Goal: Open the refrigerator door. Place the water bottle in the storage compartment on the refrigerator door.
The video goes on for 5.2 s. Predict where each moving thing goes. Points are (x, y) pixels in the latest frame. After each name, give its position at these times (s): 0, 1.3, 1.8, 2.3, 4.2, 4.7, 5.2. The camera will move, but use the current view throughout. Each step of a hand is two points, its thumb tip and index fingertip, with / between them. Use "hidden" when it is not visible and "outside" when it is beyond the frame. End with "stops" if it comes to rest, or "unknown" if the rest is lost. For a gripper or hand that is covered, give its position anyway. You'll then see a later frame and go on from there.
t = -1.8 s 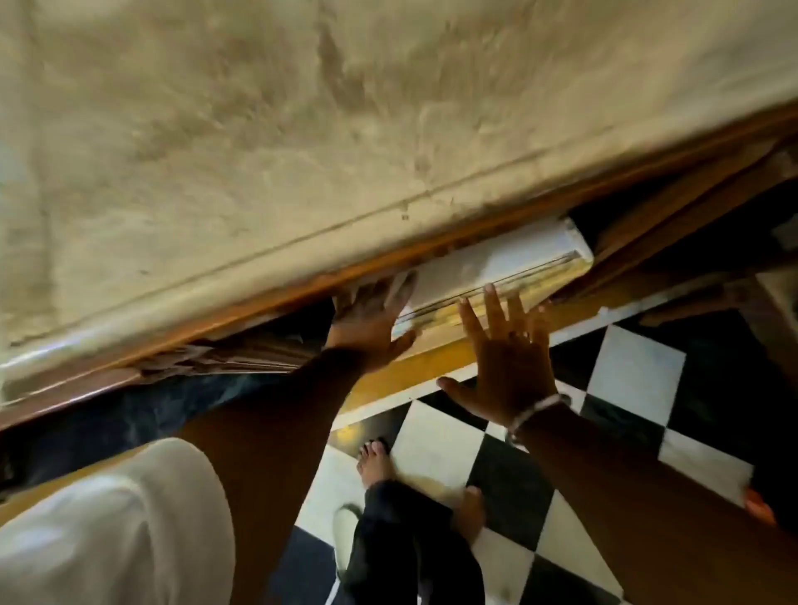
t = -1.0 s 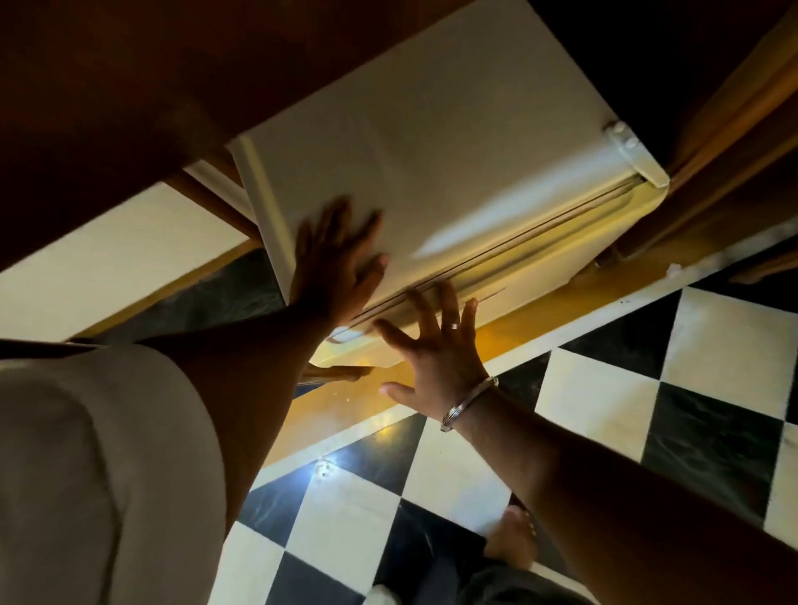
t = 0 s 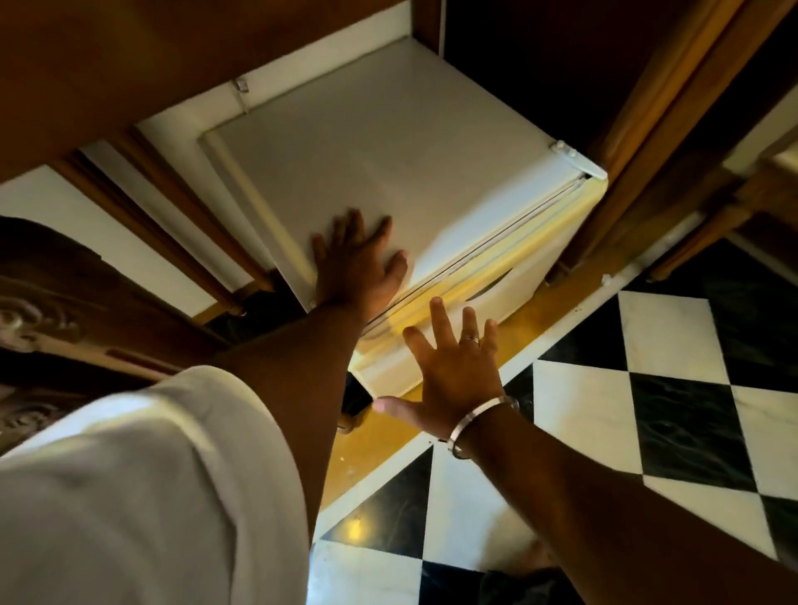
white mini refrigerator door: (486, 293) (648, 370) (671, 314) stops
clear water bottle with pink cap: hidden (577, 402) (577, 402) (590, 355) (561, 300) stops
clear water bottle with pink cap: hidden (409, 278) (409, 278) (409, 278) (458, 315) (581, 333) (584, 319)
left hand: (399, 253)/(383, 217) (483, 208)/(474, 194) (517, 191)/(518, 171) (519, 187)/(520, 170) (519, 186)/(525, 168) (525, 190)/(524, 166) (525, 194)/(523, 170)
right hand: (377, 394)/(407, 324) (580, 390)/(659, 342) (440, 450)/(449, 428) (582, 349)/(607, 340) (445, 316)/(455, 288) (557, 337)/(594, 311) (571, 325)/(608, 303)

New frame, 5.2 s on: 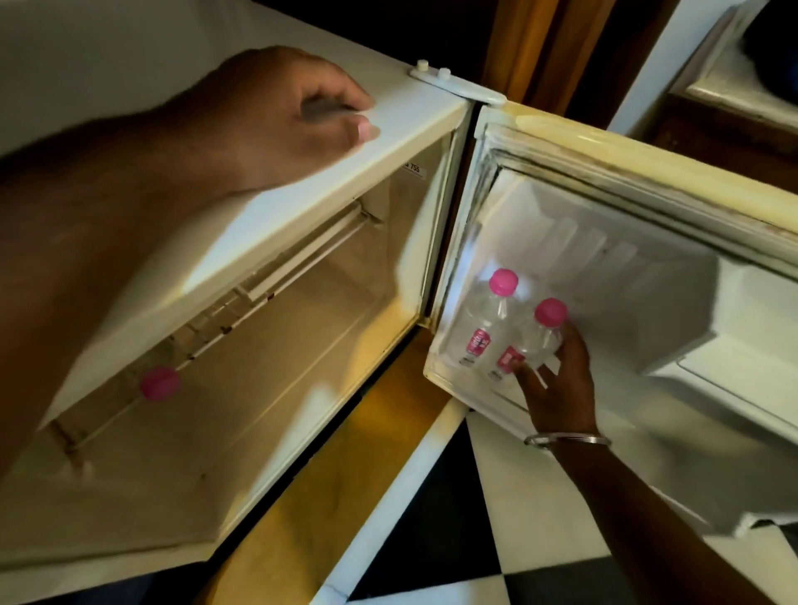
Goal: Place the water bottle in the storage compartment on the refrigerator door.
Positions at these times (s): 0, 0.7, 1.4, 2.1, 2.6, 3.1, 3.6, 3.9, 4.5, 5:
clear water bottle with pink cap: (160, 368) (160, 368) (357, 365) (600, 383) (567, 379) (577, 365) (583, 361) (583, 360) (583, 364) (591, 361)
right hand: (506, 358)/(550, 313) (206, 451)/(148, 387) (377, 378)/(393, 349) (651, 401)/(616, 380) (593, 382)/(572, 335) (555, 375)/(596, 340) (569, 368)/(607, 359) (556, 380)/(597, 363) (553, 382)/(604, 358) (449, 396)/(525, 297)

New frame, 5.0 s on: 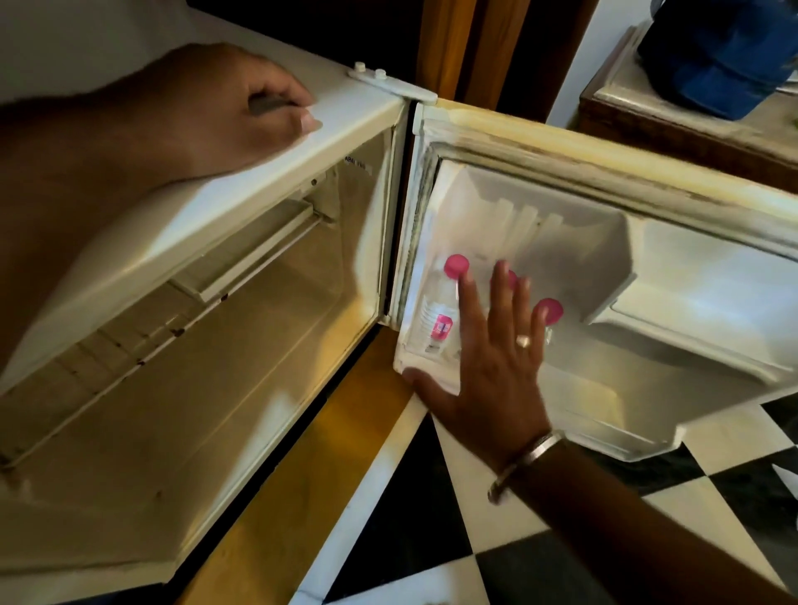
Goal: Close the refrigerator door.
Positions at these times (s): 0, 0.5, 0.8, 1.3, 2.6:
white mini refrigerator door: (598, 281) (575, 282) (561, 261) (583, 270) (283, 212)
left hand: (322, 120)/(314, 102) (317, 131)/(325, 84) (317, 127)/(326, 82) (156, 211)/(144, 168) (142, 226)/(136, 187)
right hand: (404, 370)/(465, 269) (468, 247)/(557, 133) (503, 250)/(553, 152) (617, 302)/(587, 184) (358, 367)/(269, 184)

